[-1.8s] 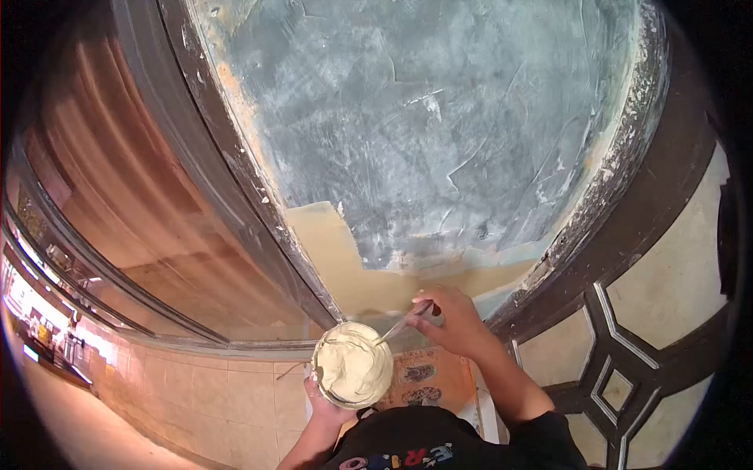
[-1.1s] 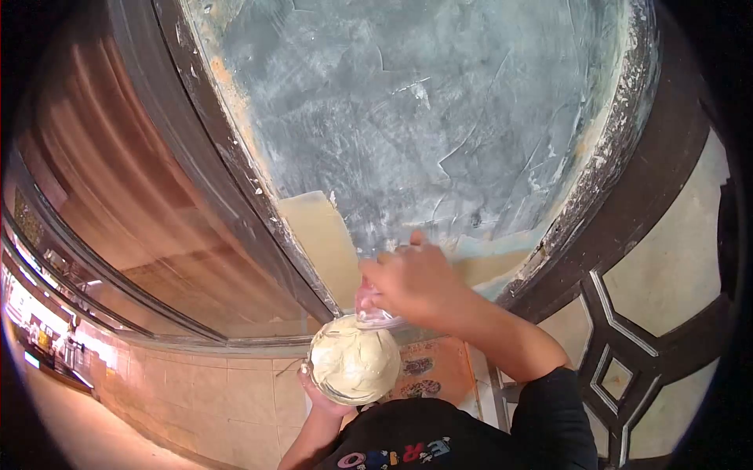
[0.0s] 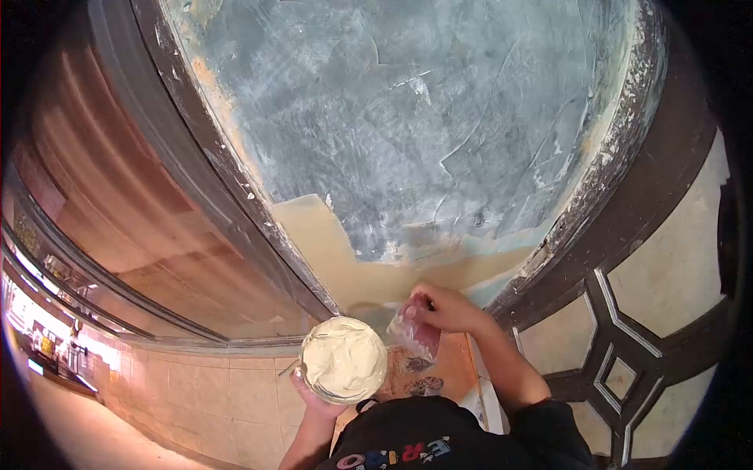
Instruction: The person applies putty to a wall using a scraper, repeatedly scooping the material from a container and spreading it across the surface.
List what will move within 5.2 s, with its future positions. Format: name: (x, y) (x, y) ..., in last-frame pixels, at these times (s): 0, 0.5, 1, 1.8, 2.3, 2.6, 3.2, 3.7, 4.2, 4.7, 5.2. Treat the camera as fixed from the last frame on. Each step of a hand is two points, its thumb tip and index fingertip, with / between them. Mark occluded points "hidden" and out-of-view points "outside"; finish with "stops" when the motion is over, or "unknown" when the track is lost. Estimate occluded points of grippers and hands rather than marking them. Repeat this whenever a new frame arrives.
round container of cream putty: (344, 361) (356, 363) (350, 366) (332, 366) (330, 372) (329, 370) (328, 373) (326, 373) (325, 373) (329, 370) (343, 367)
red plastic putty scraper: (414, 329) (370, 311) (399, 332) (418, 324) (396, 314) (395, 286) (396, 292) (382, 296) (374, 287) (387, 291) (400, 295)
left hand: (291, 367)/(332, 334) (303, 367)/(348, 339) (293, 369)/(336, 339) (282, 371)/(316, 342) (282, 374)/(316, 349) (293, 379)/(311, 350) (286, 377)/(312, 351) (280, 376)/(310, 352) (278, 372)/(313, 352) (294, 373)/(316, 352) (297, 371)/(332, 345)
right hand: (413, 310)/(418, 299) (369, 315)/(370, 290) (395, 320)/(398, 299) (433, 318)/(428, 321) (404, 308)/(399, 312) (408, 286)/(405, 288) (409, 289)/(406, 293) (400, 299)/(394, 295) (391, 285)/(384, 286) (402, 288)/(395, 289) (415, 289)/(408, 296)

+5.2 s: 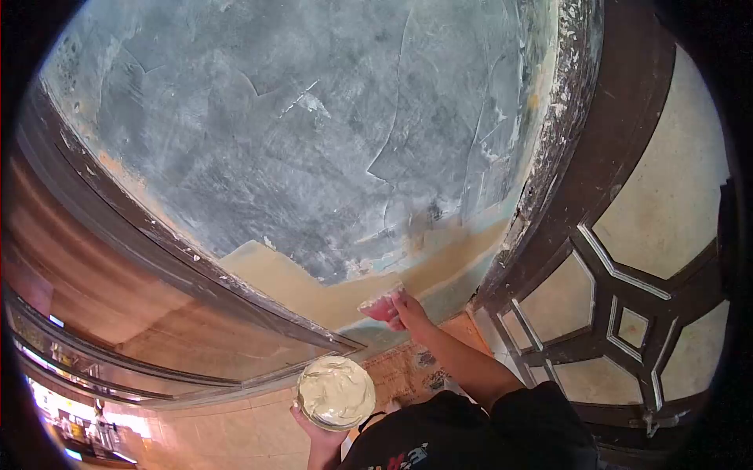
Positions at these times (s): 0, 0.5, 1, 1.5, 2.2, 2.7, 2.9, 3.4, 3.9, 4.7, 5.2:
round container of cream putty: (335, 394) (348, 391) (364, 389) (370, 390) (381, 384) (405, 361) (409, 360) (418, 366) (429, 377) (362, 400) (351, 397)
red plastic putty scraper: (381, 304) (394, 311) (403, 307) (398, 314) (432, 320) (459, 310) (456, 310) (448, 292) (440, 304) (394, 299) (394, 303)
left hand: (292, 408)/(321, 375) (310, 411)/(325, 376) (384, 405)/(339, 375) (337, 405)/(348, 373) (382, 400)/(354, 365) (360, 378)/(387, 342) (367, 384)/(392, 343) (389, 393)/(401, 354) (394, 392)/(413, 362) (321, 412)/(345, 383) (311, 405)/(338, 377)
right hand: (395, 295)/(390, 303) (406, 300)/(400, 306) (413, 309)/(410, 308) (409, 312)/(405, 312) (448, 321)/(447, 316) (471, 306)/(473, 285) (473, 310)/(470, 298) (470, 314)/(464, 313) (458, 323)/(458, 314) (407, 291)/(402, 293) (407, 299)/(403, 305)

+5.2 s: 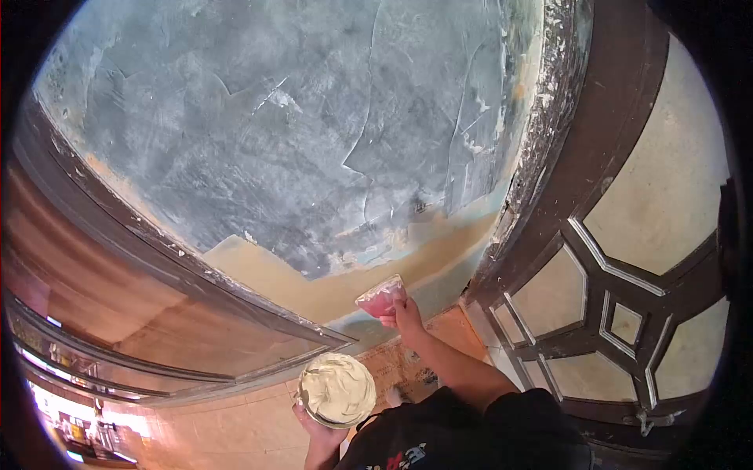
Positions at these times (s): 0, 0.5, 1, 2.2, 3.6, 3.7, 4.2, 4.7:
round container of cream putty: (337, 391) (335, 391) (345, 385) (348, 390) (300, 385) (301, 387) (313, 383) (344, 372)
red plastic putty scraper: (381, 297) (378, 298) (389, 283) (389, 305) (351, 316) (361, 328) (414, 280) (454, 252)
left hand: (297, 399)/(324, 371) (293, 397)/(323, 370) (302, 389)/(333, 362) (305, 399)/(334, 369) (263, 385)/(292, 365) (263, 387)/(292, 367) (278, 382)/(305, 363) (310, 380)/(333, 356)
right hand: (394, 293)/(391, 299) (391, 294)/(392, 298) (404, 278)/(404, 283) (395, 304)/(395, 305) (361, 316)/(363, 310) (367, 328)/(369, 324) (421, 280)/(427, 282) (460, 251)/(459, 248)

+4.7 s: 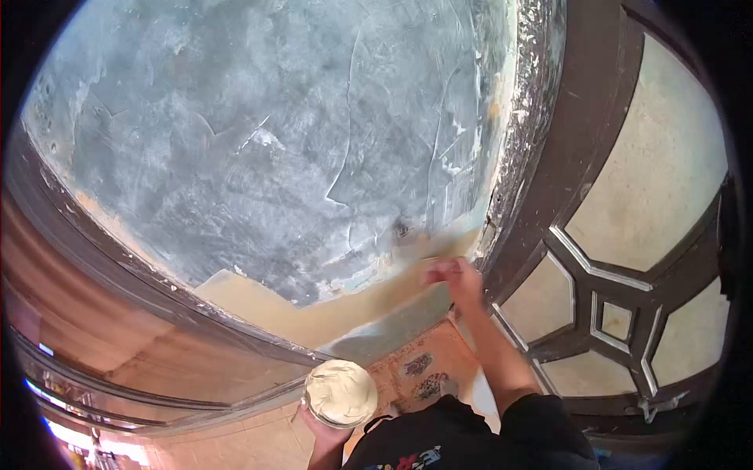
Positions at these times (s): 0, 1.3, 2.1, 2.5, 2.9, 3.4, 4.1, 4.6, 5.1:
round container of cream putty: (340, 394) (398, 339) (398, 359) (382, 376) (366, 389) (354, 395) (359, 386) stops
red plastic putty scraper: (439, 270) (448, 277) (417, 283) (413, 305) (389, 313) (378, 311) (373, 304) (388, 307) (395, 304)
left hand: (308, 404)/(328, 379) (367, 369)/(374, 325) (357, 378)/(379, 344) (343, 388)/(369, 360) (329, 396)/(350, 371) (315, 404)/(340, 378) (319, 391)/(346, 366) (321, 392)/(348, 367) unknown
right hand: (444, 269)/(443, 266) (473, 291)/(472, 285) (449, 306)/(447, 302) (428, 304)/(431, 296) (401, 310)/(401, 313) (388, 307)/(384, 311) (385, 298)/(380, 302) (399, 300)/(395, 303) (403, 301)/(398, 305)

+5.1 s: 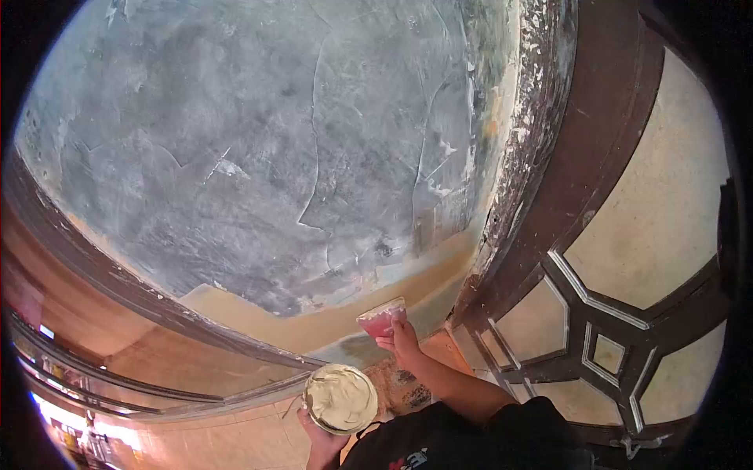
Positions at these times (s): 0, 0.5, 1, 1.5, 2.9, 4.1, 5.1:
round container of cream putty: (339, 400) (342, 402) (349, 403) (356, 399) (387, 380) (391, 381) (388, 392)
red plastic putty scraper: (382, 318) (385, 315) (392, 298) (403, 292) (421, 300) (428, 298) (427, 304)
right hand: (390, 316)/(386, 319) (393, 314)/(391, 318) (405, 296)/(403, 300) (414, 288)/(411, 292) (430, 296)/(428, 297) (437, 297)/(444, 292) (434, 305)/(432, 305)

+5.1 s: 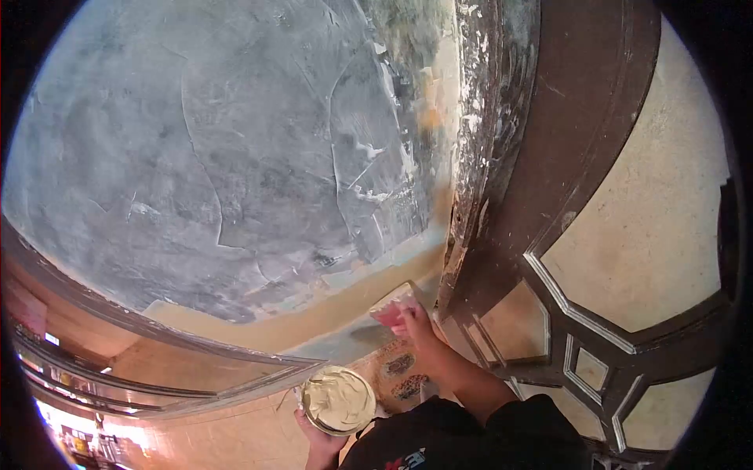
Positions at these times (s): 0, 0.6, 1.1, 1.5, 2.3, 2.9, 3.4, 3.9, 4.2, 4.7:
round container of cream putty: (338, 401) (334, 408) (305, 418) (293, 419) (263, 419) (261, 416) (291, 407) (324, 394) (336, 389) (335, 385)
red plastic putty scraper: (394, 305) (381, 334) (335, 321) (344, 323) (330, 343) (369, 313) (354, 324) (405, 313) (385, 286) (386, 293)
left hand: (300, 407)/(326, 382) (295, 414)/(321, 390) (269, 421)/(295, 400) (256, 421)/(283, 401) (231, 419)/(254, 403) (232, 415)/(255, 400) (259, 409)/(286, 389) (318, 406)/(313, 380) (305, 396)/(324, 373) (309, 396)/(322, 368)
right hand: (402, 307)/(401, 306) (390, 335)/(391, 332) (344, 320)/(344, 318) (350, 321)/(351, 321) (337, 341)/(339, 340) (375, 311)/(376, 311) (372, 323)/(379, 320) (414, 313)/(417, 309) (395, 286)/(397, 286) (394, 293)/(396, 293)

